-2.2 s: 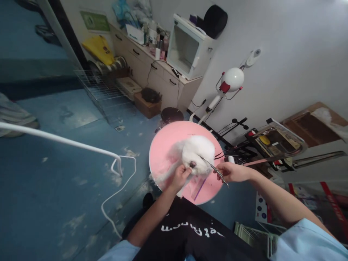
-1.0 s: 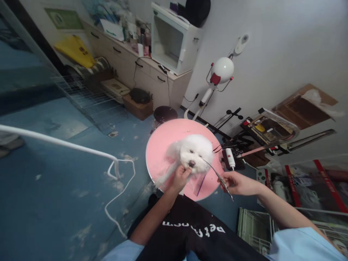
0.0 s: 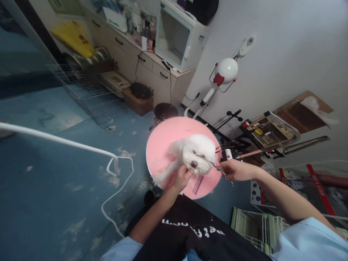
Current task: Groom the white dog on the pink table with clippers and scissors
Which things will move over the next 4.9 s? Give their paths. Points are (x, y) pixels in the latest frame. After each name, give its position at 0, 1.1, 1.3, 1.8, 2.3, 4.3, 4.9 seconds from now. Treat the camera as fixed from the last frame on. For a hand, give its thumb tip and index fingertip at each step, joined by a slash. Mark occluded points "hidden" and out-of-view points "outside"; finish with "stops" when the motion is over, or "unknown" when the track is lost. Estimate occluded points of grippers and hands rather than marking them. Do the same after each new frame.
silver grooming scissors: hidden (217, 162) (214, 163) (219, 163) (223, 163) (165, 218) (208, 180)
purple grooming comb: (199, 186) (199, 186) (199, 186) (199, 186) hidden (161, 181) (198, 156)

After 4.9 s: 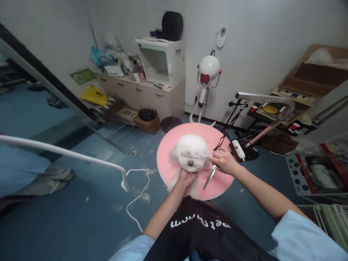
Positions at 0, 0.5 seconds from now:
silver grooming scissors: (210, 175) (215, 168)
purple grooming comb: (195, 156) (216, 173)
right hand: (214, 160)/(207, 159) (215, 169)/(214, 173)

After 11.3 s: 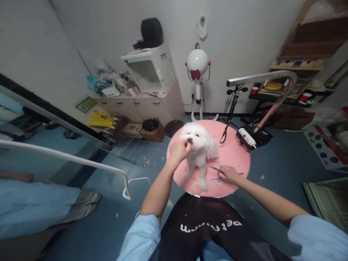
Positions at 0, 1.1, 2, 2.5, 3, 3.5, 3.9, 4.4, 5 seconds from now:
silver grooming scissors: (214, 168) hidden (188, 158) (196, 158) (198, 161) (201, 162) (203, 159) (195, 158) (192, 155)
fluffy white dog: (197, 146) (198, 144) (198, 141) (199, 139) (200, 141) (201, 141) (201, 141) (200, 139) (197, 139)
left hand: (188, 144)/(187, 149) (189, 140)/(188, 143) (185, 145)/(180, 150) (185, 147)/(182, 152) stops
right hand: (219, 172)/(220, 175) (163, 171)/(168, 161) (180, 160)/(187, 157) (184, 163)/(192, 160) (190, 165)/(197, 160) (191, 166)/(198, 162) (194, 163)/(200, 159) (187, 161)/(195, 158) (182, 158)/(189, 155)

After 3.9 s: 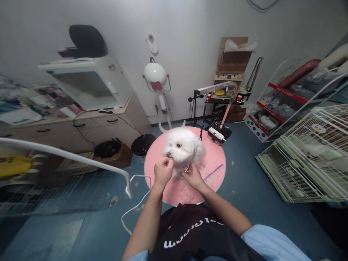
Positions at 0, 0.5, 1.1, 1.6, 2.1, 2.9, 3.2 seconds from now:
silver grooming scissors: (189, 165) (181, 168) (177, 166) (180, 167) (187, 160) (193, 179) (195, 191)
fluffy white dog: (184, 148) (182, 146) (179, 147) (177, 147) (177, 147) (174, 149) (171, 153)
left hand: (171, 160)/(169, 168) (172, 159)/(169, 166) (170, 159)/(169, 166) (170, 160)/(168, 167) (171, 161)/(171, 167) (179, 157)/(180, 161) (180, 158)/(182, 162)
right hand: (182, 172)/(186, 166) (174, 173)/(181, 167) (168, 173)/(174, 167) (176, 171)/(180, 166) (181, 173)/(183, 168) (187, 184)/(192, 188) (196, 197)/(196, 193)

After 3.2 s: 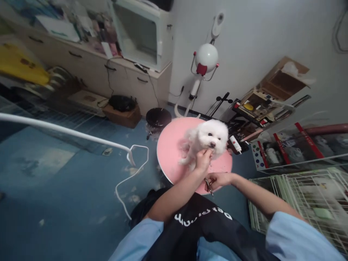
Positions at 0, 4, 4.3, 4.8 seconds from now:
silver grooming scissors: (208, 184) (223, 183) (220, 151) (226, 133)
purple grooming comb: hidden (218, 155) (226, 135) (209, 131)
fluffy white dog: (206, 141) (203, 143) (202, 145) (200, 147)
left hand: (213, 150)/(211, 155) (198, 151)/(199, 149) unknown
right hand: (210, 190)/(208, 186) (228, 170)/(225, 167) (229, 140)/(226, 138) (222, 134)/(222, 136)

